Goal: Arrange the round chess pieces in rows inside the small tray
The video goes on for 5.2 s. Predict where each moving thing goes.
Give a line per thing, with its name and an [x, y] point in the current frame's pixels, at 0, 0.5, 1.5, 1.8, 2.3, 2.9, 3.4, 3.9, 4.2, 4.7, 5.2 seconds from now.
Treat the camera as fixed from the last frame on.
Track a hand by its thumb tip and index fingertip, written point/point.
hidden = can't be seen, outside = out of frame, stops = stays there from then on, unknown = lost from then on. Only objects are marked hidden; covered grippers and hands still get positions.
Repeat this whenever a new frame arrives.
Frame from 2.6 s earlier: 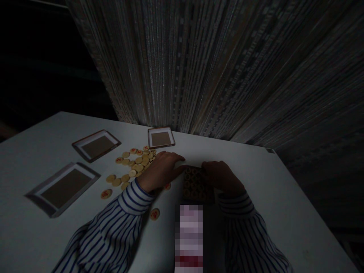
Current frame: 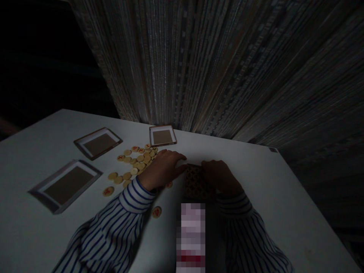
left hand: [186, 167]/[186, 160] [187, 168]/[186, 160] [186, 167]/[186, 160] [186, 167]/[186, 160] [187, 168]/[186, 161] [187, 168]/[186, 161] [182, 154]/[184, 156] [182, 152]/[181, 152] [169, 157]/[168, 157] [168, 164]/[167, 167] [173, 167]/[174, 170]
right hand: [204, 168]/[205, 170] [206, 168]/[206, 170] [205, 169]/[203, 170] [204, 169]/[202, 170] [205, 169]/[202, 170] [205, 169]/[203, 170] [226, 144]/[224, 143] [230, 151]/[224, 148] [233, 154]/[226, 152] [227, 164]/[222, 160] [226, 162]/[222, 158]

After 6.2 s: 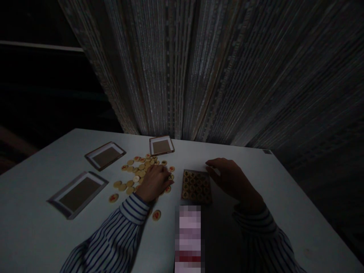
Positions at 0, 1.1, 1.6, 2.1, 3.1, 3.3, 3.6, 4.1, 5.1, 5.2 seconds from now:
round wooden chess piece: [171, 177] [172, 173] [176, 172] [184, 172] [205, 166] [206, 166] [206, 165] [206, 167] [207, 171] [207, 172]
left hand: [172, 181]/[169, 180] [173, 176]/[173, 170] [178, 175]/[176, 171] [186, 175]/[183, 171] [204, 166]/[200, 167] [205, 165]/[202, 167] [205, 166]/[205, 169] [205, 165]/[207, 173] [192, 158]/[193, 162] [191, 159]/[191, 161]
right hand: [208, 168]/[205, 165] [208, 169]/[204, 166] [208, 169]/[205, 166] [211, 170]/[207, 166] [212, 169]/[208, 166] [209, 170]/[205, 167] [209, 168]/[204, 167] [205, 173]/[203, 164] [208, 176]/[205, 172] [208, 176]/[205, 173]

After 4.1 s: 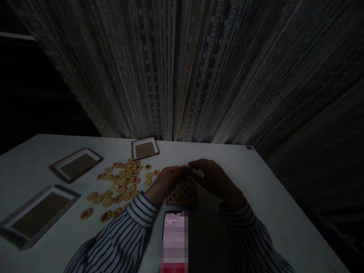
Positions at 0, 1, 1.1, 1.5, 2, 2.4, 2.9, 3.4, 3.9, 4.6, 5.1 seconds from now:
left hand: [188, 167]/[191, 174] [176, 160]/[177, 164] [175, 162]/[175, 163] [171, 167]/[171, 162] [171, 169]/[170, 163] [171, 170]/[170, 163] [171, 171]/[170, 165] [170, 171]/[170, 164] [172, 173]/[170, 168] stops
right hand: [189, 175]/[187, 166] [193, 177]/[190, 174] [193, 178]/[190, 175] [193, 177]/[191, 177] [193, 178]/[191, 177] [193, 178]/[192, 179] [192, 178]/[191, 180] [194, 176]/[194, 177] [194, 176]/[195, 174] [193, 176]/[192, 174] [193, 176]/[192, 175]

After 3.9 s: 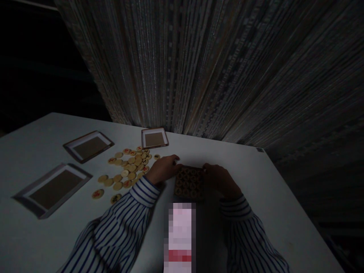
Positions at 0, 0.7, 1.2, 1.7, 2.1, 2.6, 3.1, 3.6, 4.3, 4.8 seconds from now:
right hand: [204, 172]/[204, 170] [203, 171]/[201, 170] [202, 171]/[201, 170] [203, 171]/[203, 169] [201, 171]/[203, 172] [200, 172]/[202, 173] [200, 171]/[202, 173] [199, 171]/[200, 173] [196, 172]/[194, 171] [197, 172]/[194, 172]

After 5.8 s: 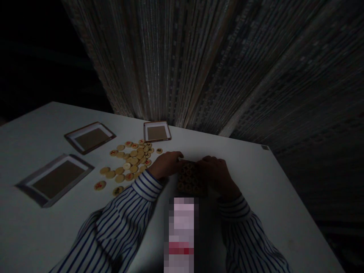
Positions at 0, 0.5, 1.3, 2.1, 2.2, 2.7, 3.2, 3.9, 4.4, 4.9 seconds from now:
left hand: [185, 161]/[183, 158] [185, 161]/[183, 158] [178, 155]/[180, 156] [132, 198]/[134, 192] [128, 200]/[132, 194] [117, 204]/[121, 200] [114, 206]/[118, 202] [132, 168]/[138, 167] [161, 164]/[164, 165] [164, 177]/[163, 176]
right hand: [201, 167]/[198, 166] [207, 168]/[205, 168] [214, 183]/[212, 172] [206, 193]/[200, 182] [205, 194]/[200, 181] [214, 193]/[212, 186] [216, 192]/[213, 189] [193, 176]/[189, 178] [190, 165]/[187, 167] [191, 167]/[187, 166]

